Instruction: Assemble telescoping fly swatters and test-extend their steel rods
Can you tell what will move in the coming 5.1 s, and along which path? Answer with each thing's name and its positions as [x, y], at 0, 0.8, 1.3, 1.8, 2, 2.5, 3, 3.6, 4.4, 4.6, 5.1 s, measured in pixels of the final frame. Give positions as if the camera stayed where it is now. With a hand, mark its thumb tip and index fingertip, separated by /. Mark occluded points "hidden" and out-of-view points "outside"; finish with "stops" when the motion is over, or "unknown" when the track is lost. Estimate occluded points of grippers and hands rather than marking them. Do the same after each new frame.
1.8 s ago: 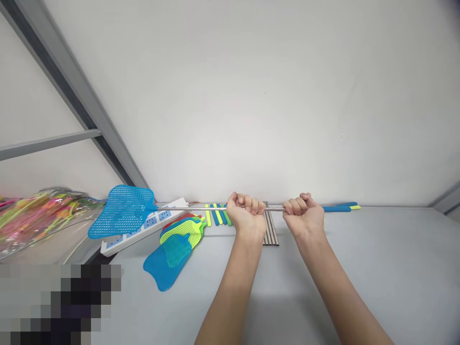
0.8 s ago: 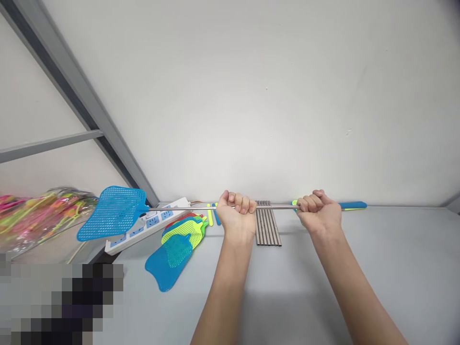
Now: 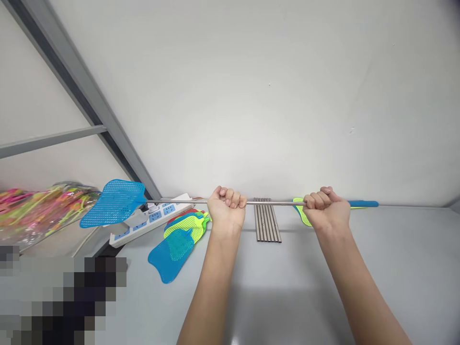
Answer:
blue telescoping fly swatter: [229, 202] [229, 198] [241, 197] [226, 193] [211, 189] [197, 194] [208, 199] [207, 204] [218, 200] [237, 204] [226, 203]
left hand: [224, 187]/[222, 196] [206, 188]/[221, 191] [201, 193]/[210, 188] [220, 191]/[227, 186] [236, 191]/[243, 191] [252, 193]/[255, 200] [259, 185]/[259, 199] [259, 185]/[257, 200] [254, 185]/[256, 198] stops
right hand: [324, 190]/[331, 195] [324, 191]/[330, 197] [327, 193]/[336, 198] [321, 193]/[328, 199] [315, 194]/[321, 201] [298, 197]/[304, 204] [316, 190]/[322, 199] [329, 188]/[336, 200] [308, 188]/[312, 200] [315, 190]/[320, 200] [326, 189]/[334, 200]

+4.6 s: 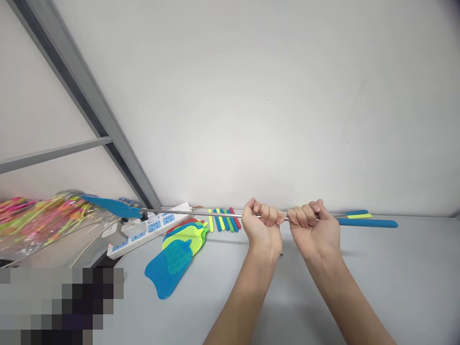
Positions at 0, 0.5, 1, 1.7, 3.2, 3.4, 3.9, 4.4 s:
blue telescoping fly swatter: [236, 216] [225, 214] [216, 216] [219, 209] [199, 201] [212, 204] [209, 205] [199, 208]
left hand: [255, 199]/[256, 213] [253, 196]/[255, 211] [250, 197]/[252, 212] [252, 192]/[253, 207] [233, 191]/[234, 201] [237, 194]/[239, 202] [239, 199]/[240, 202] [248, 203]/[256, 209]
right hand: [314, 201]/[319, 212] [325, 201]/[333, 212] [328, 200]/[336, 213] [331, 195]/[339, 208] [324, 202]/[334, 213] [328, 203]/[337, 213] [326, 205]/[336, 212] [316, 207]/[323, 215]

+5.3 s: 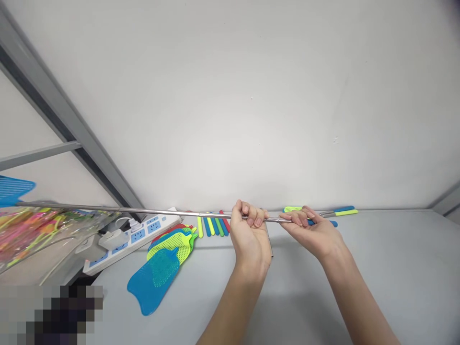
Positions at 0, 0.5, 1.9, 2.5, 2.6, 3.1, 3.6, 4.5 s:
blue telescoping fly swatter: [169, 213] [172, 214] [180, 214] [180, 214] [180, 215] [181, 216] [184, 216] [186, 215]
left hand: [243, 201]/[246, 213] [240, 201]/[243, 213] [224, 200]/[220, 210] [221, 202]/[215, 210] [221, 201]/[215, 210] [218, 201]/[213, 210] [219, 200]/[216, 211] [217, 195]/[213, 209]
right hand: [300, 214]/[311, 223] [307, 215]/[318, 222] [319, 210]/[334, 219] [320, 208]/[335, 218] [321, 209]/[337, 218] [328, 211]/[343, 218] [344, 211]/[357, 216] [357, 199]/[370, 207]

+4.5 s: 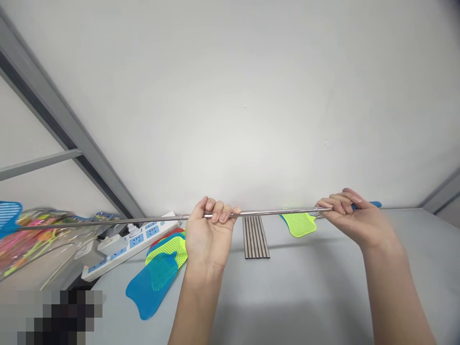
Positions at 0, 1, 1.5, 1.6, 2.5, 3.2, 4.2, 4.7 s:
blue telescoping fly swatter: [183, 218] [196, 218] [218, 222] [216, 221] [312, 192] [341, 205] [313, 215] [315, 215]
left hand: [213, 198]/[209, 212] [140, 219]/[146, 213] [137, 221]/[133, 217] [136, 221]/[131, 217] [230, 190]/[236, 187] [225, 191]/[238, 193] [175, 194]/[190, 196] [185, 192]/[205, 196]
right hand: [345, 199]/[358, 207] [399, 198]/[379, 203] [414, 212]/[395, 209] [414, 211]/[393, 208] [363, 179]/[357, 177] [303, 190]/[296, 200] [292, 204]/[287, 234] [299, 204]/[292, 232]

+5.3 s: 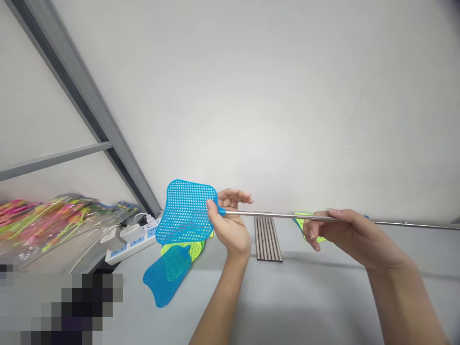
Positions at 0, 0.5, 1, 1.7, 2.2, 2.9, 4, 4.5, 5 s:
blue telescoping fly swatter: [356, 220] [357, 222] [364, 221] [369, 220] [365, 222] [359, 222] [357, 222] [357, 221] [361, 224]
left hand: [210, 203]/[236, 196] [211, 202]/[239, 192] [208, 206]/[241, 192] [215, 205]/[244, 193] [221, 209]/[247, 199] [222, 211]/[248, 201] [228, 215]/[253, 205] [231, 216]/[257, 207] [234, 217]/[260, 208]
right hand: [328, 210]/[319, 240] [328, 210]/[317, 237] [327, 208]/[316, 237] [321, 209]/[312, 238] [318, 210]/[309, 240] [310, 210]/[301, 240] [304, 211]/[293, 243] [300, 212]/[288, 245] [293, 214]/[284, 253]

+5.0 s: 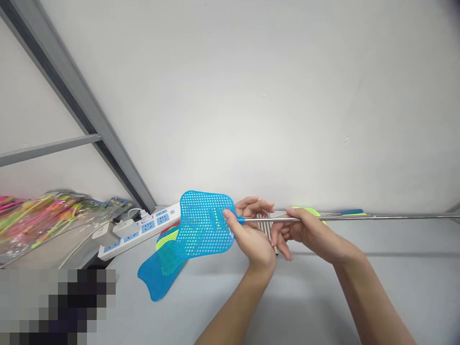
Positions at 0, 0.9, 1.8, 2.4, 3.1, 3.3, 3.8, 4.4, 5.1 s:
blue telescoping fly swatter: [352, 218] [356, 214] [352, 210] [357, 210] stops
left hand: [227, 212]/[254, 203] [244, 201]/[261, 204] [239, 205]/[256, 205] [245, 207]/[264, 201] [248, 209]/[263, 196] [248, 210]/[262, 197] [245, 212]/[263, 200] [209, 199]/[218, 195] [241, 189]/[238, 175]
right hand: [287, 209]/[277, 247] [291, 200]/[293, 226] [310, 192]/[297, 210] [313, 190]/[299, 207] [316, 189]/[303, 206] [316, 189]/[302, 206] [316, 190]/[301, 207] [318, 190]/[303, 207] [314, 191]/[302, 211]

